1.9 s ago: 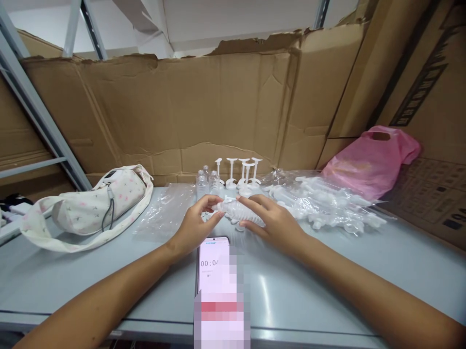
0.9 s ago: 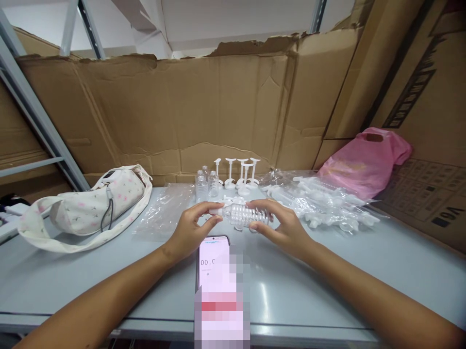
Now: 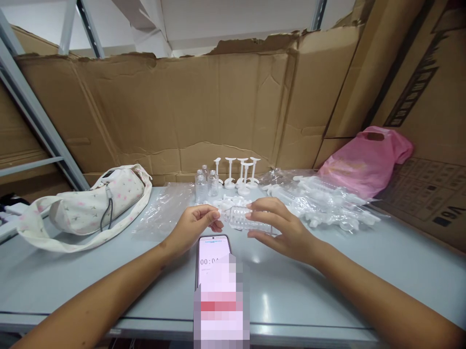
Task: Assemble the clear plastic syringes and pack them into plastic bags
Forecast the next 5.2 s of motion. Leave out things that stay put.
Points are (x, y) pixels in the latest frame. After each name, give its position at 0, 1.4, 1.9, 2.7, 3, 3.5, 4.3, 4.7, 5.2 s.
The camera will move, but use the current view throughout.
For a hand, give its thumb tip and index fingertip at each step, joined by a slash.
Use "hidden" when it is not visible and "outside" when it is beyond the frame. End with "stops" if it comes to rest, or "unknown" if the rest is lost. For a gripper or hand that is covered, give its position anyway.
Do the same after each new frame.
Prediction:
left hand: (223, 211)/(222, 222) (223, 223)/(229, 211) (223, 224)/(223, 217) (224, 224)/(221, 217) (225, 227)/(221, 219) (223, 227)/(225, 219) (226, 227)/(227, 216) (221, 223)/(224, 215) (223, 226)/(226, 216)
right hand: (252, 233)/(246, 219) (243, 227)/(241, 211) (243, 224)/(242, 212) (252, 231)/(248, 212) (253, 234)/(248, 214) (250, 219)/(248, 215) (250, 211)/(250, 213) (246, 226)/(244, 212) (247, 231)/(241, 211)

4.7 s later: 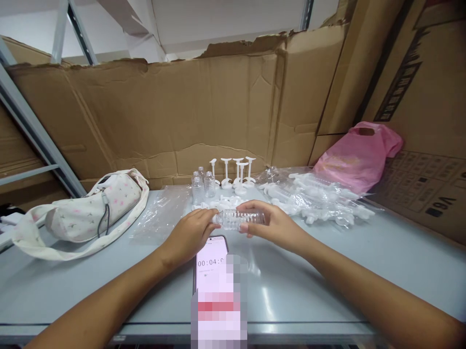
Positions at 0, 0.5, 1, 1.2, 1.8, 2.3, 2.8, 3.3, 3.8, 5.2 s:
clear ribbed syringe barrel: (242, 219) (242, 221) (235, 222) (244, 213) (237, 217) (237, 219) (233, 217) (236, 217) (235, 216) (220, 210)
left hand: (217, 224)/(219, 216) (219, 227)/(222, 217) (213, 226)/(218, 219) (221, 225)/(223, 213) (213, 219)/(217, 212) (217, 225)/(220, 212) (209, 218)/(214, 211) (214, 222)/(215, 213) (213, 219)/(213, 212) (212, 225)/(217, 205)
right hand: (240, 226)/(238, 212) (241, 231)/(236, 212) (241, 213)/(239, 212) (246, 218)/(243, 203) (242, 213)/(240, 215) (244, 230)/(232, 214) (238, 215)/(239, 222) (242, 229)/(237, 208) (239, 222)/(241, 213) (241, 170)/(240, 158)

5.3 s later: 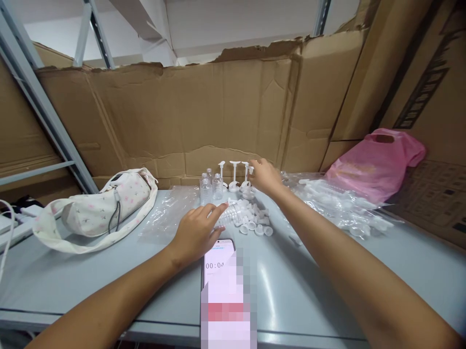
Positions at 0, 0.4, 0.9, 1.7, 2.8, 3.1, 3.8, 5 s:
clear ribbed syringe barrel: (230, 212) (227, 212) (228, 214) (234, 218) (231, 221) (232, 220) (231, 222) (235, 214)
white syringe plunger with collar: (250, 180) (253, 174) (264, 195) (259, 207) (256, 213) (259, 213) (259, 212) (258, 204)
left hand: (220, 226)/(227, 206) (219, 224)/(223, 204) (224, 225)/(225, 203) (230, 232)/(233, 208) (231, 233)/(234, 208) (232, 231)/(234, 207) (235, 232)/(238, 215) (229, 215)/(233, 218)
right hand: (250, 176)/(247, 165) (262, 165)/(260, 160) (276, 184)/(284, 184) (262, 204)/(258, 205) (251, 216)/(251, 213) (254, 212)/(251, 210) (255, 212)/(256, 211) (272, 198)/(256, 204)

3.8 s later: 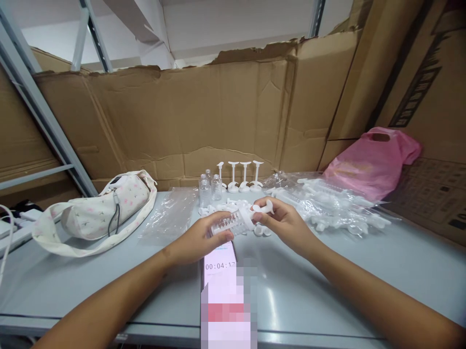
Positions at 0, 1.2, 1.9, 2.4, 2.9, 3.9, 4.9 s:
clear ribbed syringe barrel: (229, 223) (233, 215) (231, 214) (232, 210) (235, 211) (262, 183) (237, 231)
white syringe tip cap: hidden hidden (209, 212) (206, 212) (210, 213) (233, 178) (209, 250)
white syringe plunger with collar: (256, 212) (254, 205) (257, 216) (258, 209) (262, 207) (288, 186) (260, 216)
clear plastic zip bag: (168, 215) (168, 215) (168, 215) (171, 212) (168, 216) (152, 283) (194, 285)
left hand: (233, 233)/(236, 216) (227, 216)/(232, 219) (217, 210)/(219, 204) (177, 234)/(183, 231) (160, 183)/(165, 183) (208, 206)/(203, 211) (226, 225)/(219, 223)
right hand: (252, 213)/(253, 211) (268, 198)/(254, 205) (271, 204)/(252, 216) (271, 196)/(253, 208) (273, 195)/(259, 206) (299, 173)/(291, 182) (263, 200)/(257, 214)

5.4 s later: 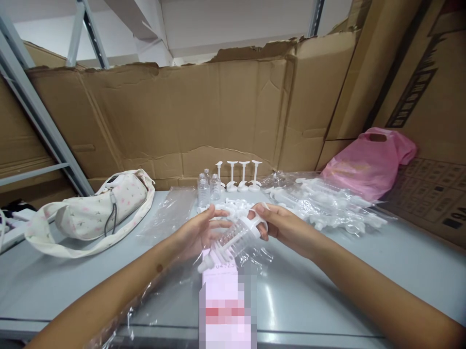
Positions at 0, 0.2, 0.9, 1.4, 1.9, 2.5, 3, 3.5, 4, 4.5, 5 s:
clear ribbed syringe barrel: (232, 242) (236, 234) (240, 236) (225, 252) (217, 273) (217, 266) (217, 267) (220, 273) (233, 274) (243, 253) (248, 247)
white syringe tip cap: (205, 265) (210, 252) (224, 267) (205, 289) (192, 327) hidden hidden hidden hidden hidden hidden
white syringe plunger with collar: (255, 222) (257, 215) (254, 211) (241, 222) (238, 246) (236, 237) (232, 241) (227, 242) (236, 240) (240, 216) (243, 207)
clear plastic zip bag: (189, 286) (192, 284) (197, 288) (199, 290) (195, 293) (193, 289) (195, 287) (204, 290) (213, 288) (233, 229) (241, 220)
left hand: (218, 204)/(230, 214) (224, 220)/(232, 206) (227, 223)/(236, 210) (227, 220)/(236, 206) (243, 210)/(248, 189) (236, 206)/(244, 195) (243, 221)/(239, 230) (241, 214)/(236, 223) (240, 208)/(240, 215) (225, 169)/(219, 168) (220, 164)/(212, 160)
right hand: (256, 204)/(250, 221) (261, 199)/(255, 212) (261, 200)/(260, 198) (254, 214)/(251, 216) (252, 239)/(247, 234) (259, 224)/(257, 231) (262, 226)/(258, 234) (254, 246)/(252, 252) (261, 221)/(261, 231) (266, 218)/(245, 194) (247, 244)/(233, 207)

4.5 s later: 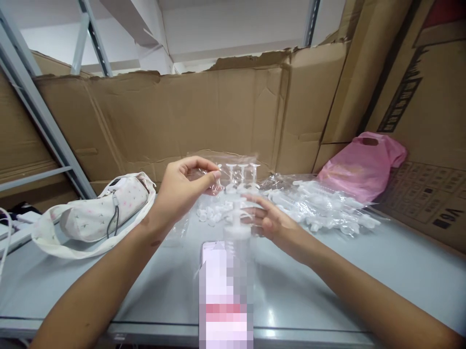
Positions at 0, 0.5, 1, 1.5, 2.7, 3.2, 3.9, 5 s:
clear ribbed syringe barrel: (240, 250) (245, 246) (253, 223) (253, 231) (275, 228) (290, 213) (292, 217) (290, 233)
white syringe tip cap: hidden hidden (251, 257) (255, 264) (288, 258) (307, 241) (312, 245) hidden
white syringe plunger with collar: (237, 216) (240, 208) (255, 192) (252, 201) (260, 196) (275, 189) (276, 195) (266, 216)
clear plastic zip bag: (229, 228) (237, 219) (247, 201) (244, 211) (254, 213) (271, 209) (270, 211) (273, 242)
small white nozzle: hidden hidden hidden hidden hidden hidden (240, 234) (219, 203)
left hand: (223, 173)/(218, 172) (218, 169)/(211, 165) (242, 231)/(241, 224) (247, 235)/(244, 221) (236, 217)/(232, 226) (232, 221)/(232, 220) (236, 228)/(238, 231) (220, 200)/(223, 207)
right hand: (261, 218)/(243, 196) (244, 242)/(231, 209) (252, 214)/(247, 195) (248, 215)/(250, 197) (260, 208)/(256, 198) (279, 198)/(270, 189) (275, 205)/(265, 192) (269, 229)/(259, 213)

